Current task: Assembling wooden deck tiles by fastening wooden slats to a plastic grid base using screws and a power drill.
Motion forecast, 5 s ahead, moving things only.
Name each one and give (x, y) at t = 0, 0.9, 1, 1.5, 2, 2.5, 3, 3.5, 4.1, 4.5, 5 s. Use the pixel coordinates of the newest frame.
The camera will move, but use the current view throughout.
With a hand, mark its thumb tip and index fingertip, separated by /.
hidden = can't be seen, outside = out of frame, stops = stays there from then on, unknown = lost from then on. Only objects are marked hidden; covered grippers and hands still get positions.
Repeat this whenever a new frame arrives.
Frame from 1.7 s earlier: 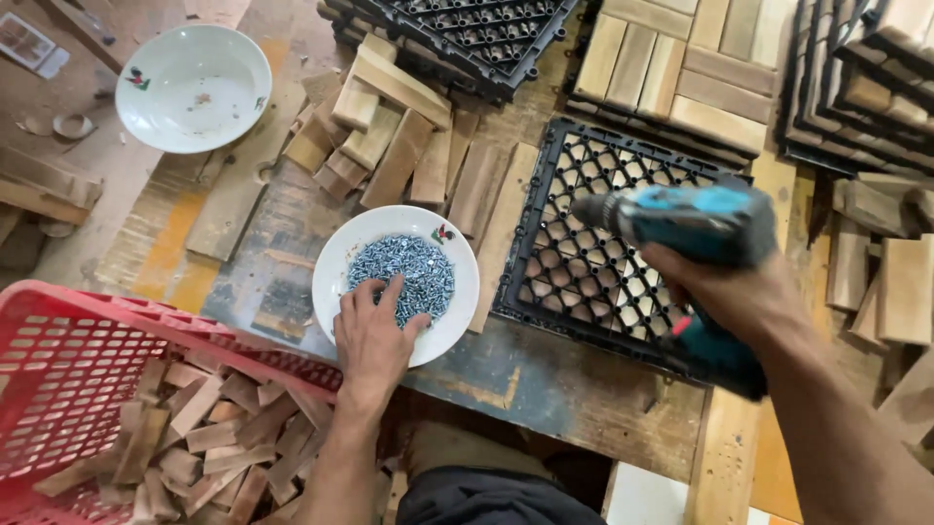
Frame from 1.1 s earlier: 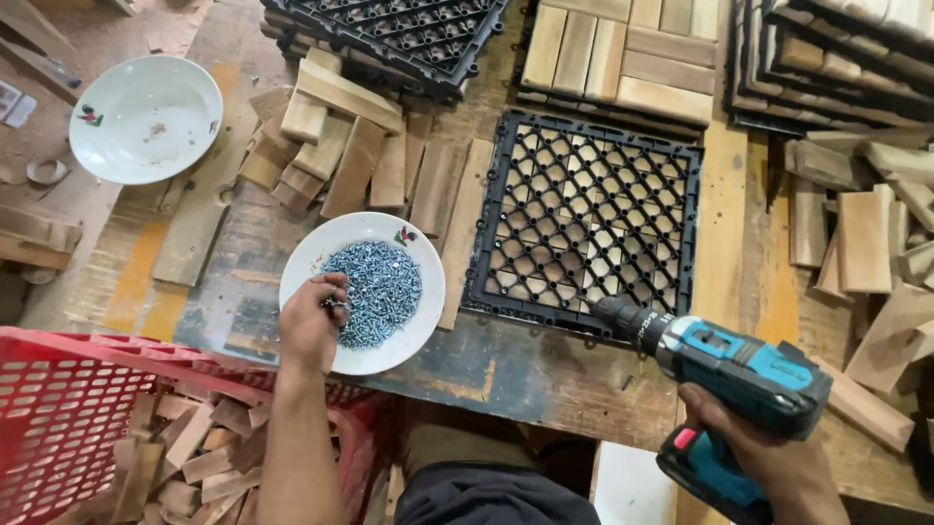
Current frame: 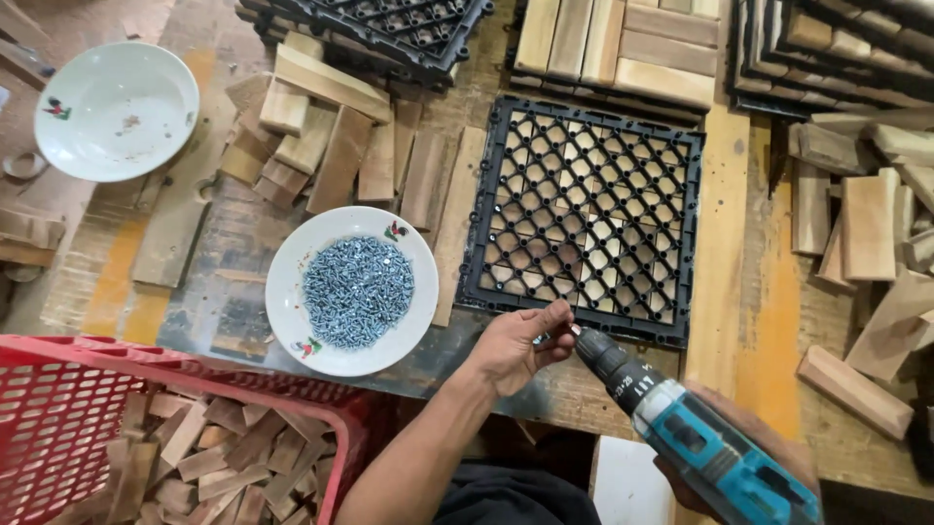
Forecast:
teal and black cordless drill: (708, 445) (662, 249) (661, 242) (682, 295) (748, 356) (705, 227) (692, 201) (646, 179) (634, 193) (748, 313) (767, 322)
handful of small silver screws: (546, 337) (514, 264) (517, 267) (530, 269) (548, 284) (525, 260) (517, 256) (512, 263) (516, 258) (543, 268) (570, 291)
left hand: (563, 303)/(570, 321) (510, 251)/(525, 238) (520, 250)/(531, 240) (538, 247)/(541, 241) (562, 253)/(577, 265) (529, 254)/(540, 237) (518, 256)/(531, 232) (515, 243)/(517, 243) (520, 239)/(524, 231) (550, 230)/(561, 237) (588, 251)/(599, 272)
right hand: (682, 444)/(691, 383) (626, 287)/(639, 253) (626, 285)/(633, 247) (652, 332)/(665, 284) (689, 380)/(702, 362) (663, 259)/(689, 216) (642, 232)/(677, 190) (613, 223)/(624, 183) (609, 238)/(616, 201) (697, 329)/(711, 298) (719, 361)/(721, 279)

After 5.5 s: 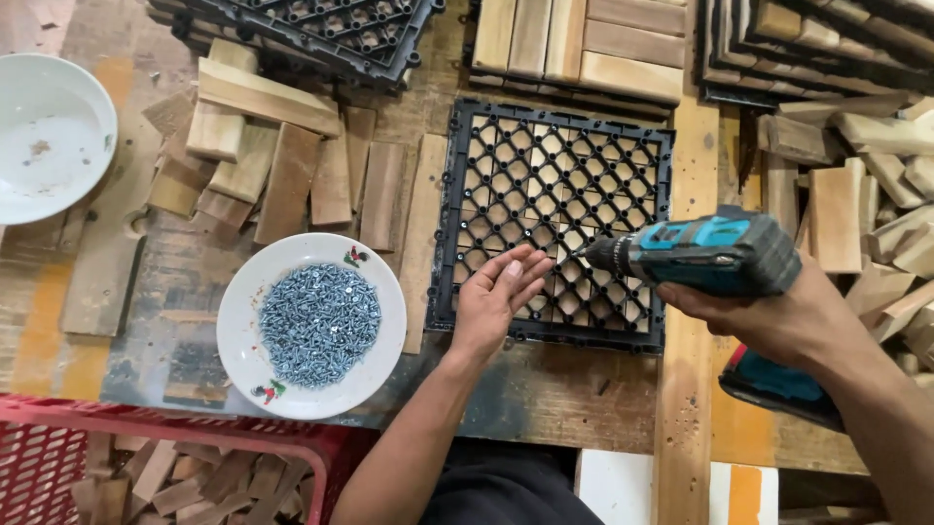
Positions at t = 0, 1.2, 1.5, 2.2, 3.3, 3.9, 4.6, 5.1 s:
teal and black cordless drill: (715, 261) (752, 369) (753, 383) (786, 271) (768, 310) (764, 366) (774, 342) (743, 214)
handful of small silver screws: (521, 277) (545, 284) (568, 292) (564, 288) (564, 278) (570, 288) hidden hidden
left hand: (519, 265)/(531, 248) (554, 260)/(560, 255) (578, 260)/(584, 267) (572, 277)/(579, 267) (569, 256)/(575, 254) (573, 247)/(582, 263) (586, 253)/(599, 278) (604, 274)/(545, 202)
right hand: (669, 292)/(716, 213) (699, 380)/(708, 359) (701, 393)/(719, 386) (726, 290)/(757, 258) (716, 329)/(759, 290) (704, 370)/(722, 348) (716, 368)/(744, 318) (687, 234)/(715, 234)

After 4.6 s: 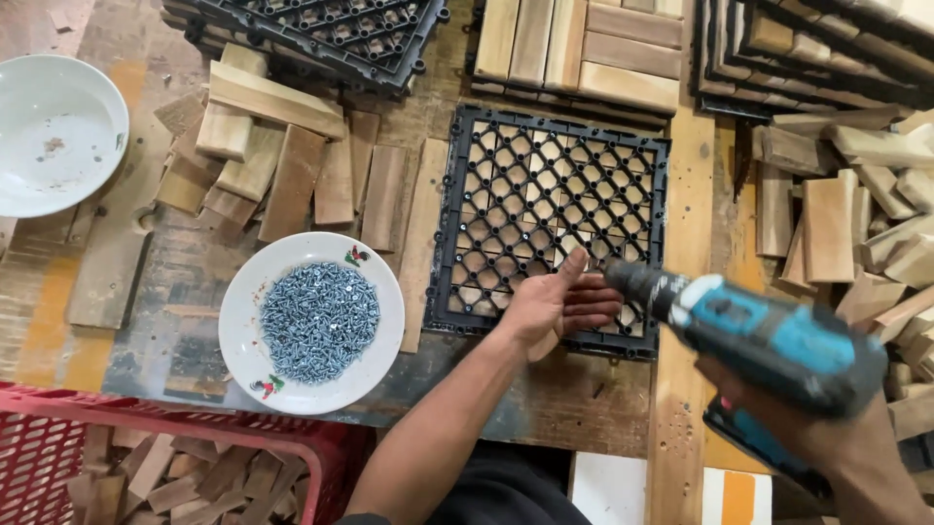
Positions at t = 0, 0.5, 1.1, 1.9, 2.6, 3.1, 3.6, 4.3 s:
teal and black cordless drill: (766, 344) (736, 218) (711, 151) (678, 158) (798, 228) (735, 364) (747, 379) (747, 147)
left hand: (584, 256)/(597, 280) (601, 278)/(544, 206) (600, 281)/(543, 207) (359, 334)/(344, 314) (322, 322)/(322, 313) (522, 257)/(529, 261) (561, 265)/(570, 273) (598, 230)/(533, 163)
right hand: (709, 370)/(738, 321) (681, 237)/(709, 237) (663, 201)/(697, 209) (684, 215)/(682, 192) (748, 276)/(769, 227) (675, 378)/(699, 339) (820, 387)/(824, 425) (708, 200)/(719, 208)

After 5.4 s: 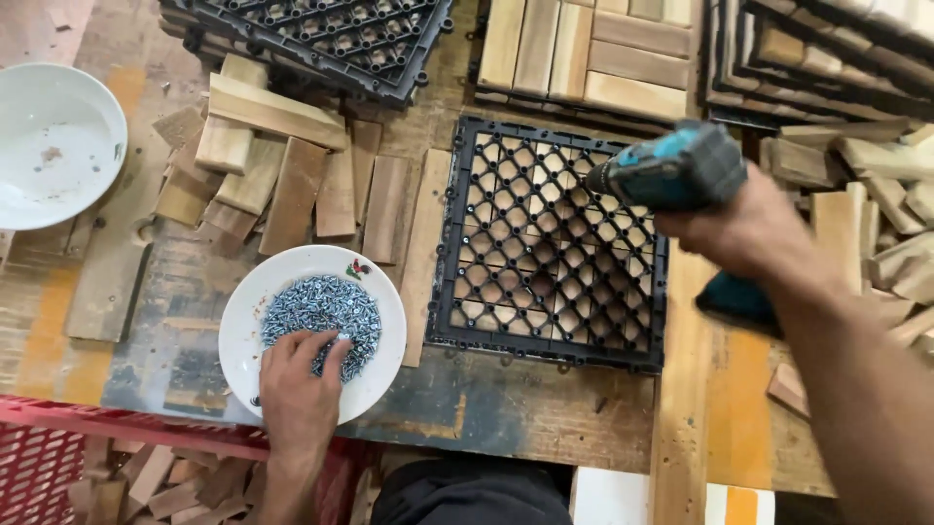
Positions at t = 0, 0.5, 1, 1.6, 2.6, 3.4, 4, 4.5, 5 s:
teal and black cordless drill: (677, 175) (712, 413) (720, 414) (573, 229) (563, 264) (670, 365) (443, 221) (354, 129) (522, 305)
left hand: (348, 349)/(332, 331) (442, 296)/(449, 289) (532, 283)/(543, 288) (547, 283)/(548, 267) (514, 235)/(517, 224) (525, 249)/(538, 257) (534, 267)/(477, 220) (540, 267)/(481, 220) (531, 270)/(489, 224)
right hand: (662, 232)/(670, 180) (660, 393)/(673, 373) (711, 433)/(671, 427) (641, 268)/(647, 242) (628, 290)/(635, 241) (675, 369)/(688, 307) (596, 261)/(602, 213) (568, 218)/(560, 190) (567, 264)/(579, 219)

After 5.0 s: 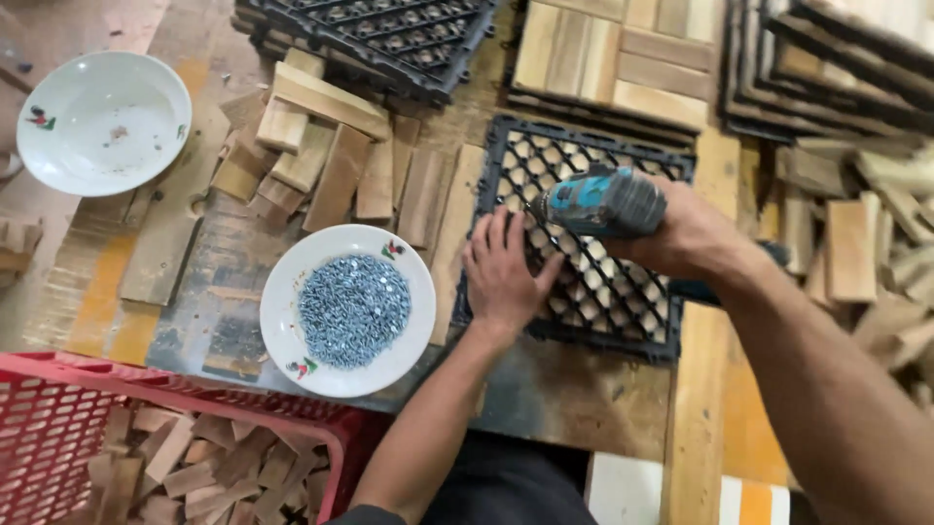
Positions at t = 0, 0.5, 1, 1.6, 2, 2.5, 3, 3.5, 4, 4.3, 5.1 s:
teal and black cordless drill: (610, 207) (753, 325) (791, 341) stops
wooden deck tile with black plastic grid base: (578, 236) (578, 236) (578, 238) (621, 168) (643, 132) (618, 152) (585, 206) (590, 204) (591, 175) (587, 186) (594, 185)
left hand: (558, 263)/(520, 218) (509, 353)/(527, 292) (497, 333)/(515, 284) (550, 194)/(551, 143) (561, 134)/(521, 98) (528, 109)/(512, 118) (496, 174)/(492, 182) (487, 204)/(483, 179) (450, 218)/(464, 175) (473, 236)/(446, 205) (511, 274)/(471, 219)
right hand: (597, 252)/(608, 212) (754, 356)/(741, 283) (662, 378)/(651, 305) (803, 240)/(789, 171) (722, 175)/(731, 163) (756, 176)/(747, 177) (710, 215)/(706, 211) (702, 240)/(721, 213) (748, 270)/(718, 233) (674, 305)/(688, 295) (683, 303)/(727, 278)

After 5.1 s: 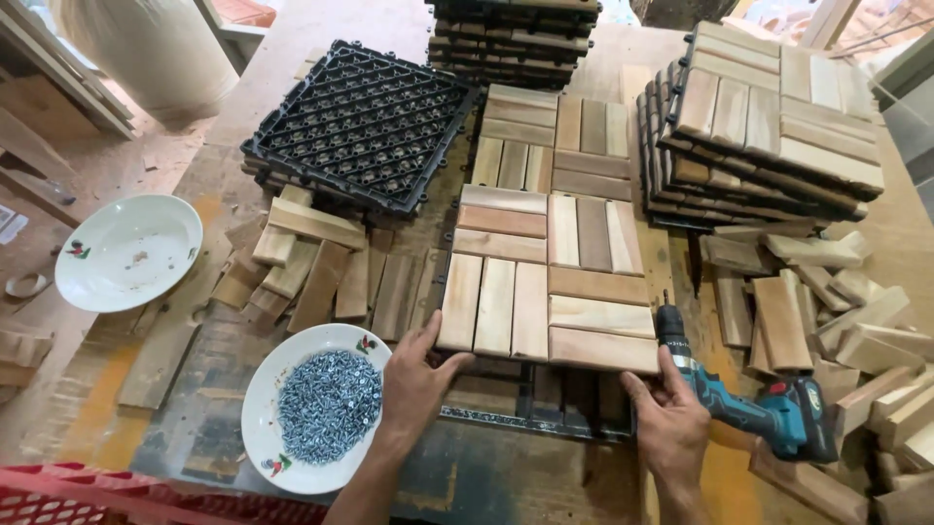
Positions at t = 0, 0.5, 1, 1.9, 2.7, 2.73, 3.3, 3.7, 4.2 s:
wooden deck tile with black plastic grid base: (547, 273) (568, 149) (557, 147) stops
left hand: (472, 356)/(435, 309) (501, 203)/(471, 171) (504, 215)/(480, 179) (529, 297)/(508, 271) (517, 299)/(507, 278) stops
right hand: (625, 375)/(665, 350) (636, 217)/(666, 196) (614, 247)/(632, 201) (571, 265)/(573, 257) (546, 251)/(548, 240) (546, 251)/(548, 240) (549, 259)/(547, 255) (545, 249)/(540, 245) (549, 257)/(548, 250)

